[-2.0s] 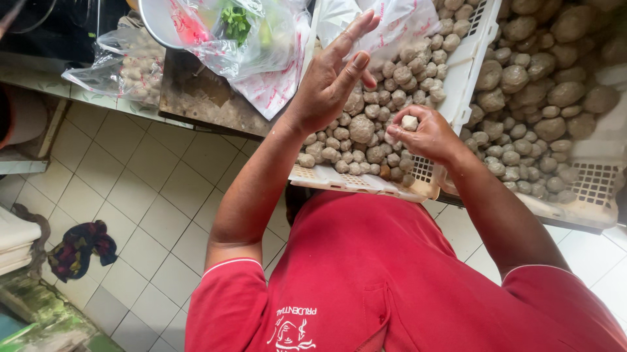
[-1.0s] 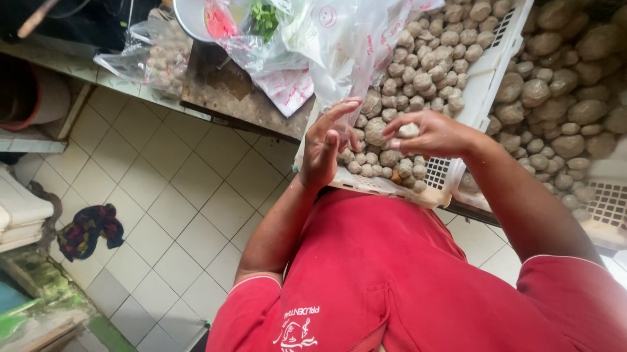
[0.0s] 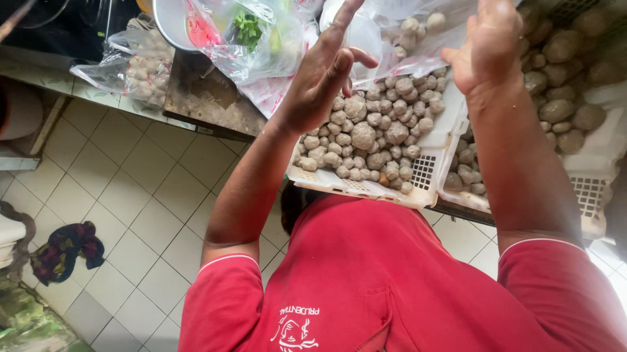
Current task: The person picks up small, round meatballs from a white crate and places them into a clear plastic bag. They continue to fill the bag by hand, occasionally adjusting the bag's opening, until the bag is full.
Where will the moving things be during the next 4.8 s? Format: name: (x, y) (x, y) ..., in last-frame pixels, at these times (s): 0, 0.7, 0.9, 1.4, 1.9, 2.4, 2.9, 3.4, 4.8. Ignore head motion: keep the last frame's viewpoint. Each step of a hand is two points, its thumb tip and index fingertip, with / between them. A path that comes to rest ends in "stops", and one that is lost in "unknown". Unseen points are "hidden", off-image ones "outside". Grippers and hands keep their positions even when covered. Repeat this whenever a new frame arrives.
clear plastic bag with red print: (402, 41) (424, 58) (419, 69) (401, 98) (400, 75) (400, 50) (402, 60) (393, 69) (403, 13)
handful of small meatballs: hidden hidden hidden hidden hidden hidden (370, 158) (393, 159) outside
left hand: (343, 60)/(347, 4) (377, 90)/(385, 37) (385, 81)/(391, 30) (389, 72)/(413, 60) (373, 72)/(386, 32) (365, 58)/(386, 25) (361, 71)/(383, 35) (352, 73)/(372, 43) (368, 50)/outside
right hand: outside (451, 81)/(458, 67) (401, 110)/(406, 108) (347, 174)/(331, 168) (350, 170)/(331, 164) (372, 177)/(352, 174) (379, 160)/(352, 151) (406, 140)/(383, 139) outside

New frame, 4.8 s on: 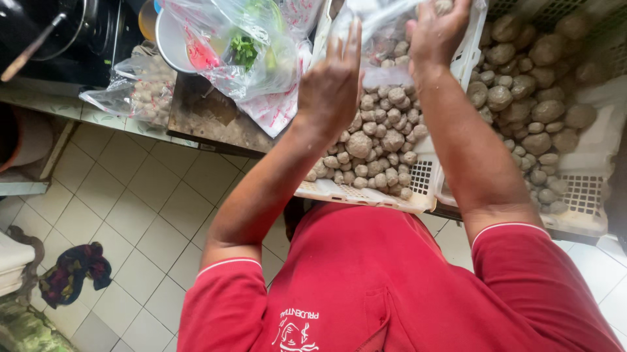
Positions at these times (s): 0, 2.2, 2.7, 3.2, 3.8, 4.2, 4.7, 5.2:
clear plastic bag with red print: (387, 39) (356, 107) (378, 65) (363, 124) (346, 62) (349, 48) (424, 62) (420, 65)
handful of small meatballs: hidden hidden hidden (349, 177) (396, 142) (381, 131) hidden hidden
left hand: (355, 75)/(348, 27) (382, 52)/(381, 61) (468, 78)/(474, 45) (383, 53)/(399, 59) (379, 82)/(399, 54) (384, 77)/(406, 54) (375, 25)/(377, 41) unknown
right hand: (420, 16)/outside (358, 184)/(350, 182) (346, 186)/(324, 170) (354, 185)/(338, 181) (424, 114)/(385, 115) (401, 99)/(374, 112) unknown

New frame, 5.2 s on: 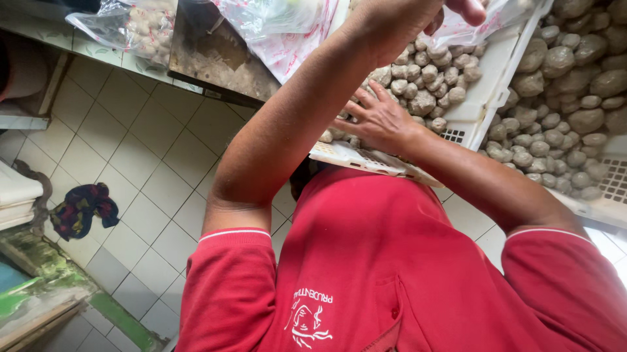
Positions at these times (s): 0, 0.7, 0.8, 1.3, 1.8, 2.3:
clear plastic bag with red print: (490, 11) (478, 14) (482, 18) (481, 7) outside (482, 25)
right hand: (356, 125)/(338, 117) (341, 111)/(331, 97) (349, 113)/(338, 100) (346, 109)/(340, 103) (391, 87)/(375, 77) (391, 114)/(390, 109)

